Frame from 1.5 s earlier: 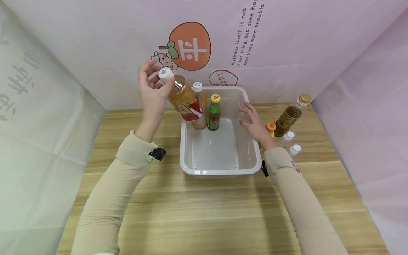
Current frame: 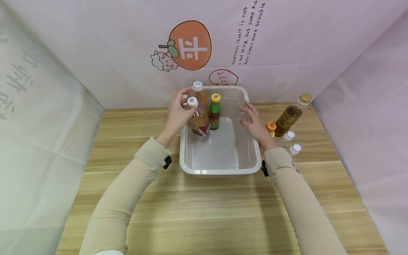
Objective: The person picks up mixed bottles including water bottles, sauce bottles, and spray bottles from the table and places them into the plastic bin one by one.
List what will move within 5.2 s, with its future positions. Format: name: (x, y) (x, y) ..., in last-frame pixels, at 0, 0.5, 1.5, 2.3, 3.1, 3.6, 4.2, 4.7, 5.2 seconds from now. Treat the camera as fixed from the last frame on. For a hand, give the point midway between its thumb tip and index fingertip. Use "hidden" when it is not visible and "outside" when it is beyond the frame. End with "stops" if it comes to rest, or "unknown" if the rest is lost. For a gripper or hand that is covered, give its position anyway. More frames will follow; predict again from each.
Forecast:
amber bottle with red label and white cap: (199, 120) (199, 126) (199, 129) stops
left hand: (198, 98) (200, 105) (200, 108) (200, 109) (200, 109) (200, 109) (198, 106) (195, 108) (197, 112)

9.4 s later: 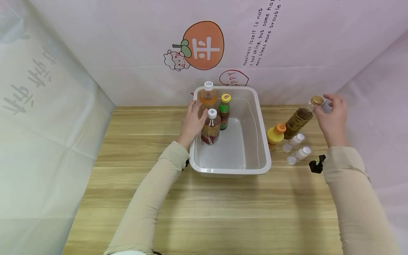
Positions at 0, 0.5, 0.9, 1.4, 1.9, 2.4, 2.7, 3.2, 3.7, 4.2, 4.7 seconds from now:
tall oil bottle with gold cap: (301, 118) (301, 118) (300, 118) (299, 119) (300, 119) (301, 121) (303, 121) (307, 121) (313, 107) (312, 91) (300, 79)
right hand: (324, 100) (323, 100) (321, 99) (320, 100) (319, 99) (323, 101) (326, 101) (333, 98) (342, 80) (348, 56) (331, 42)

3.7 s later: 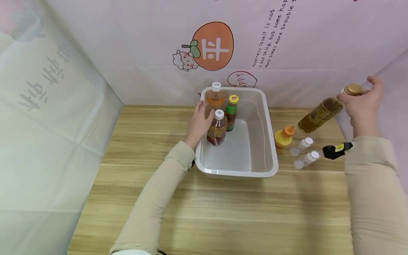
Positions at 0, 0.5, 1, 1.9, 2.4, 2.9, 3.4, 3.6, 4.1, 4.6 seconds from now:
tall oil bottle with gold cap: (325, 111) (324, 94) (313, 82) (269, 87) (258, 97) (254, 107) (250, 111) (249, 113) (247, 115) (246, 115)
right hand: (356, 84) (363, 59) (346, 44) (292, 48) (275, 65) (270, 79) (265, 86) (263, 88) (261, 92) (258, 93)

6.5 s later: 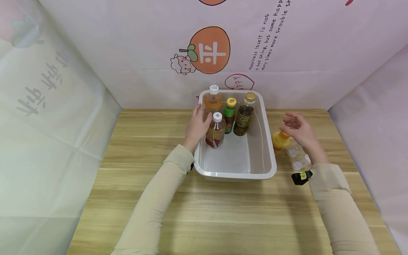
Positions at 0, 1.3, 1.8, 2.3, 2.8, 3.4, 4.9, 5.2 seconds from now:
yellow squeeze bottle with orange cap: (280, 140) (280, 141) (280, 141) (283, 138) (289, 127) (294, 117) (240, 122) (236, 125)
right hand: (287, 120) (287, 129) (289, 128) (295, 122) (307, 109) (318, 95) (248, 100) (243, 105)

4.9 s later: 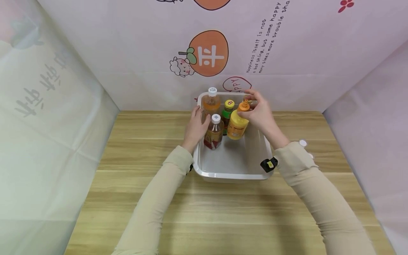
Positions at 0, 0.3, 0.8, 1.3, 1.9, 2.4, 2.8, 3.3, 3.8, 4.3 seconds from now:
yellow squeeze bottle with orange cap: (238, 123) (234, 126) (232, 130) (230, 134) stops
right hand: (246, 102) (241, 107) (238, 113) (235, 118) (233, 121) (232, 122) (234, 121) (234, 120) (238, 115) (252, 108)

